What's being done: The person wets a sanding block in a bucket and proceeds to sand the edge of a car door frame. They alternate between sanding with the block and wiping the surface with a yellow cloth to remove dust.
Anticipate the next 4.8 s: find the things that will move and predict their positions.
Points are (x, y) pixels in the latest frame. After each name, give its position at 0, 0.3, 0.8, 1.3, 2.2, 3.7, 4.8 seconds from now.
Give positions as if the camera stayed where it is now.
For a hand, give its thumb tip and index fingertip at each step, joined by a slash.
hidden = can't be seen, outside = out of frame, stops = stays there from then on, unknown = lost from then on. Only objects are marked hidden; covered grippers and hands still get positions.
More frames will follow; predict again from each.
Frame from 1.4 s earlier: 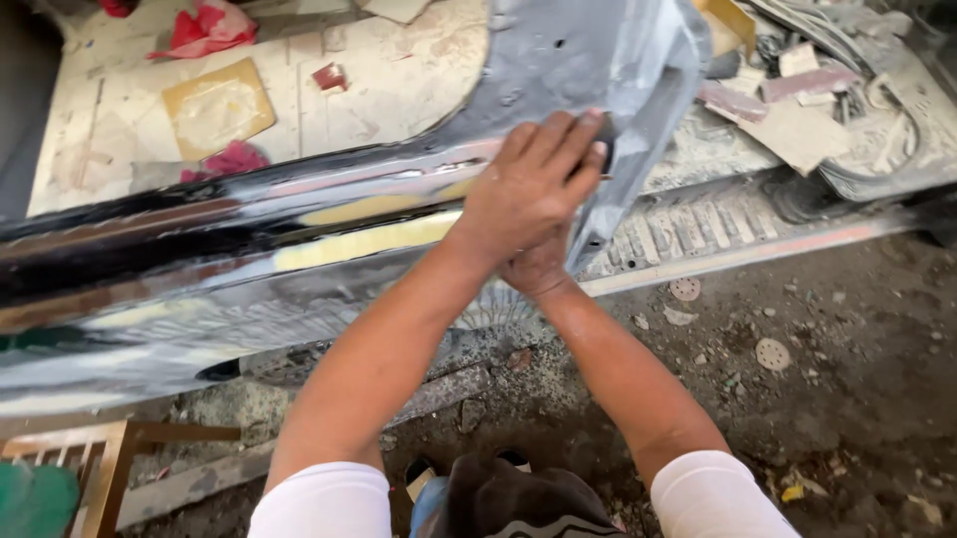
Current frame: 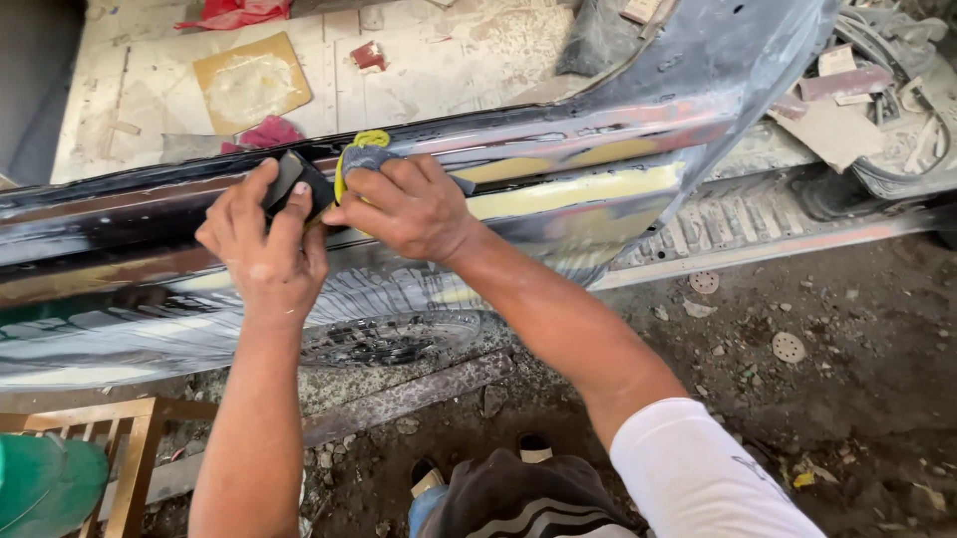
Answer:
black sanding block: (299, 182) (361, 184) (558, 151) (601, 140) (684, 141) (675, 163) (691, 141)
yellow and grey cloth: (365, 160) (592, 152) (619, 177) (620, 180) hidden hidden hidden
left hand: (313, 218)/(305, 191) (371, 212)/(366, 190) (549, 176)/(557, 164) (574, 181)/(595, 149) (672, 176)/(677, 155) (654, 184)/(669, 157) (659, 182)/(677, 152)
right hand: (333, 214)/(357, 202) (561, 177)/(561, 183) (601, 198)/(607, 189) (601, 198)/(607, 190) (592, 216)/(614, 189) (596, 217)/(609, 197) (601, 221)/(607, 199)

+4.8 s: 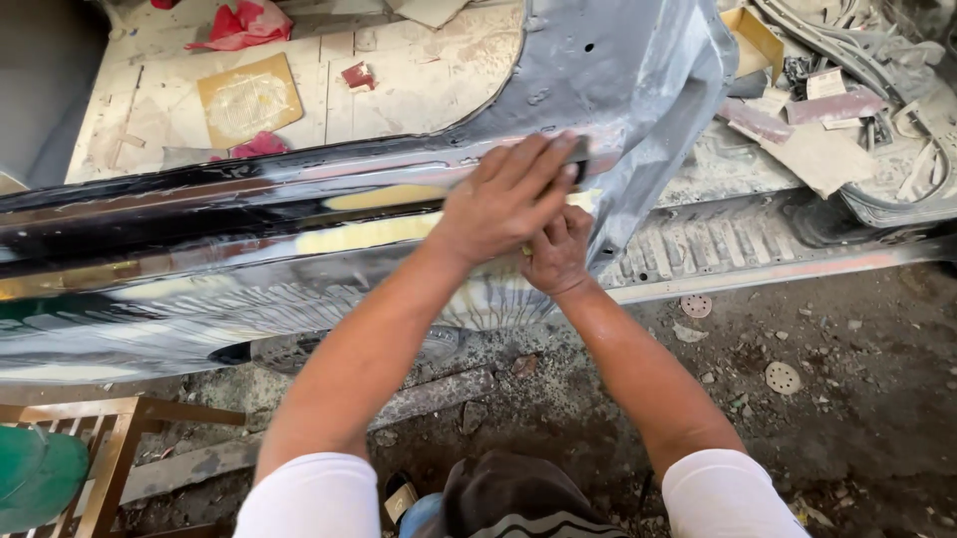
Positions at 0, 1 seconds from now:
black sanding block: (574, 155) (94, 267)
left hand: (547, 197)/(560, 167) (128, 281)/(81, 260)
right hand: (519, 233)/(518, 212) (132, 228)/(148, 218)

